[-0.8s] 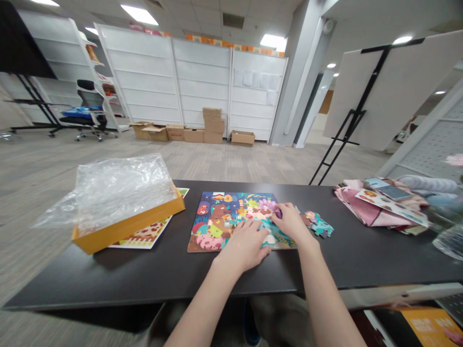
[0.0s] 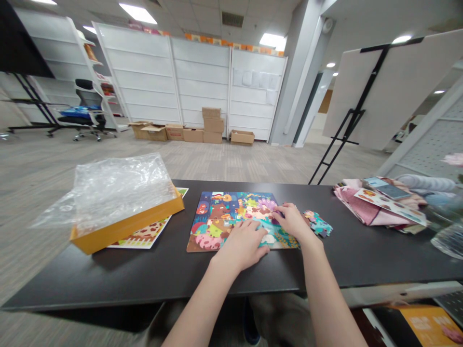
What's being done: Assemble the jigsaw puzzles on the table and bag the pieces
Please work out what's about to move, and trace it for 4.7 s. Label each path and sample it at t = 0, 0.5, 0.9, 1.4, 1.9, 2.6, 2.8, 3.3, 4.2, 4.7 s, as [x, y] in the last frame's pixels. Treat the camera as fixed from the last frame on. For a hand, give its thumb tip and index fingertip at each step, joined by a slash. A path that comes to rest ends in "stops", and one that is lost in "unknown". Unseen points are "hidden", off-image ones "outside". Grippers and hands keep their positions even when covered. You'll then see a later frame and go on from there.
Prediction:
pink puzzle piece: hidden hidden hidden hidden hidden [309, 216] [309, 216] [309, 215] [306, 215] [260, 217]
left hand: [268, 249]/[268, 236] [266, 249]/[267, 235] [266, 249]/[267, 235] [266, 248]/[267, 235] [244, 224]/[247, 221] [233, 250]/[236, 234] [232, 249]/[236, 234] [238, 243]/[237, 231] [232, 218]/[230, 214] [256, 217]/[254, 209]
right hand: [275, 212]/[273, 212] [279, 214]/[277, 212] [277, 216]/[276, 213] [277, 216]/[276, 213] [279, 213]/[279, 209] [322, 221]/[321, 220] [322, 225]/[321, 222] [310, 216]/[315, 214] [307, 215]/[313, 213] [262, 227]/[257, 211]

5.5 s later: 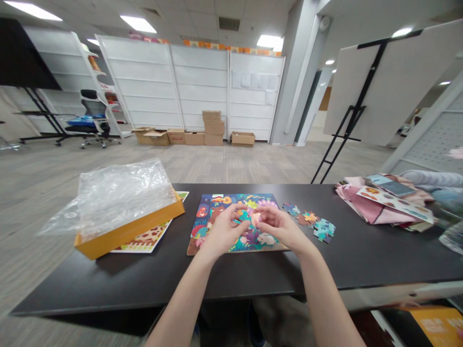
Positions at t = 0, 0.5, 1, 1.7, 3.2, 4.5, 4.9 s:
pink puzzle piece: [255, 220] [259, 214] [273, 207] stops
left hand: [252, 222]/[248, 210] [250, 219]/[248, 217] [245, 226]/[246, 224] [249, 229]/[248, 229] [268, 251]/[265, 238] [270, 250]/[270, 242] [268, 251]/[269, 243]
right hand: [257, 224]/[256, 212] [261, 216]/[263, 211] [273, 206]/[277, 205] [269, 212]/[269, 213] [282, 212]/[278, 208] [296, 214]/[298, 204] [305, 208]/[303, 205]

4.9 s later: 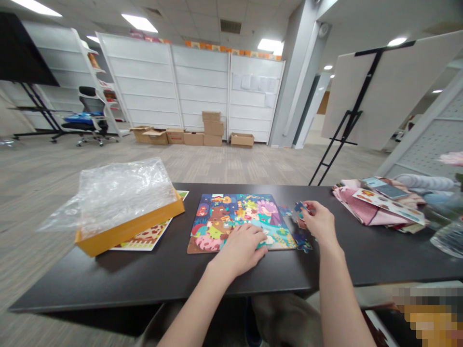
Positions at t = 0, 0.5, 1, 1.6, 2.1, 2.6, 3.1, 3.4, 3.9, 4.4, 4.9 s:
dark blue puzzle piece: [301, 208] [265, 215] [253, 220] [236, 204] [239, 196] [246, 199] [240, 192] [245, 200] [248, 202] [251, 199] [251, 199]
left hand: [267, 250]/[268, 242] [246, 225]/[251, 216] [250, 223]/[252, 211] [238, 208]/[241, 203] [239, 199]/[243, 193] [246, 199]/[253, 197] [238, 192]/[242, 188] [246, 200]/[251, 197] [249, 208]/[252, 206] [248, 208]/[252, 210] [249, 208]/[250, 211]
right hand: [303, 209]/[301, 206] [266, 213]/[268, 214] [260, 216]/[258, 217] [277, 208]/[276, 209] [279, 212]/[277, 213] [275, 215]/[273, 217] [276, 218]/[272, 219] [275, 218]/[271, 219] [276, 219]/[271, 219] [275, 220]/[271, 220] [308, 212]/[304, 212]

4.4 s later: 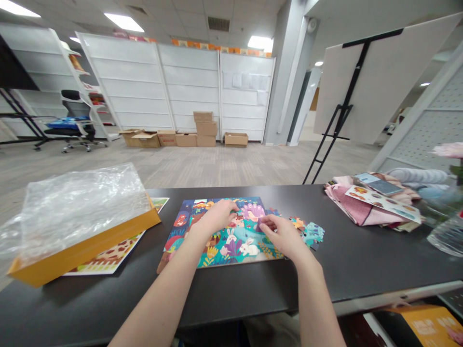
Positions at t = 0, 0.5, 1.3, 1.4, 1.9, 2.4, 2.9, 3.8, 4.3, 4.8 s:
orange and teal puzzle piece: [299, 224] [299, 224] [299, 223] [299, 224] [281, 216] [250, 223] [238, 227] [245, 216] [243, 219] [212, 230]
left hand: [234, 214]/[239, 215] [235, 213]/[237, 217] [236, 213]/[239, 215] [236, 213]/[239, 214] [240, 212]/[242, 213] [247, 221]/[246, 207] [236, 241]/[236, 221] [218, 222]/[222, 206] [190, 224]/[197, 221] [199, 237]/[210, 231]
right hand: [262, 226]/[258, 226] [297, 216]/[294, 216] [295, 225]/[298, 221] [294, 226]/[298, 220] [283, 222]/[285, 211] [256, 220]/[255, 211] [242, 222]/[245, 220] [249, 222]/[252, 216] [243, 223]/[245, 220] [217, 235]/[217, 232]

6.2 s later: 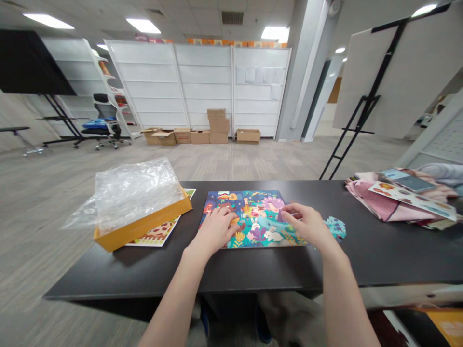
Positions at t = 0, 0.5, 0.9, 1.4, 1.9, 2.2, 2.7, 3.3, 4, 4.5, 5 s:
teal puzzle piece: [336, 225] [336, 225] [332, 226] [330, 223] [278, 213] [258, 210] [253, 209] [241, 210] [249, 207] [250, 205] [246, 207]
left hand: [238, 225]/[238, 219] [247, 251]/[246, 228] [245, 248]/[245, 230] [247, 248]/[246, 230] [249, 225]/[247, 212] [256, 219]/[255, 209] [248, 214]/[248, 208] [235, 215]/[240, 210] [243, 221]/[247, 203] [245, 215]/[249, 202] [245, 217]/[244, 205]
right hand: [282, 213]/[282, 215] [344, 216]/[344, 218] [331, 237]/[332, 227] [330, 226]/[331, 223] [281, 215]/[280, 208] [262, 213]/[267, 210] [259, 216]/[264, 217] [267, 210]/[269, 211] [254, 213]/[259, 213] [256, 212]/[258, 212] [258, 213]/[257, 214]

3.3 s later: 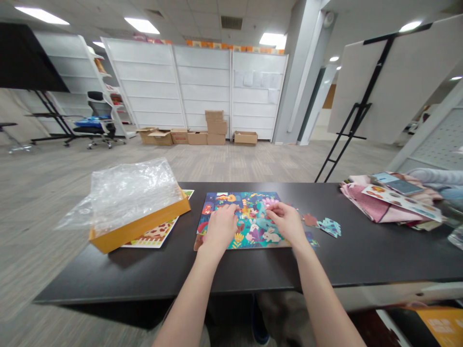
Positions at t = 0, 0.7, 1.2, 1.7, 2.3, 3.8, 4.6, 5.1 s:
teal puzzle piece: [239, 211] [248, 208] [249, 206] [244, 209] [245, 209] [245, 209] [248, 206] [255, 207]
left hand: [234, 216]/[239, 212] [241, 222]/[246, 204] [244, 216]/[248, 203] [244, 218]/[243, 206] [242, 217]/[242, 206] [242, 217]/[245, 204] [246, 209]/[240, 206] [249, 209]/[246, 206]
right hand: [265, 211]/[268, 212] [253, 214]/[258, 214] [255, 213]/[257, 214] [257, 214]/[256, 215] [257, 215]/[256, 216] [259, 215]/[257, 216] [267, 213]/[265, 212] [262, 213]/[261, 208]

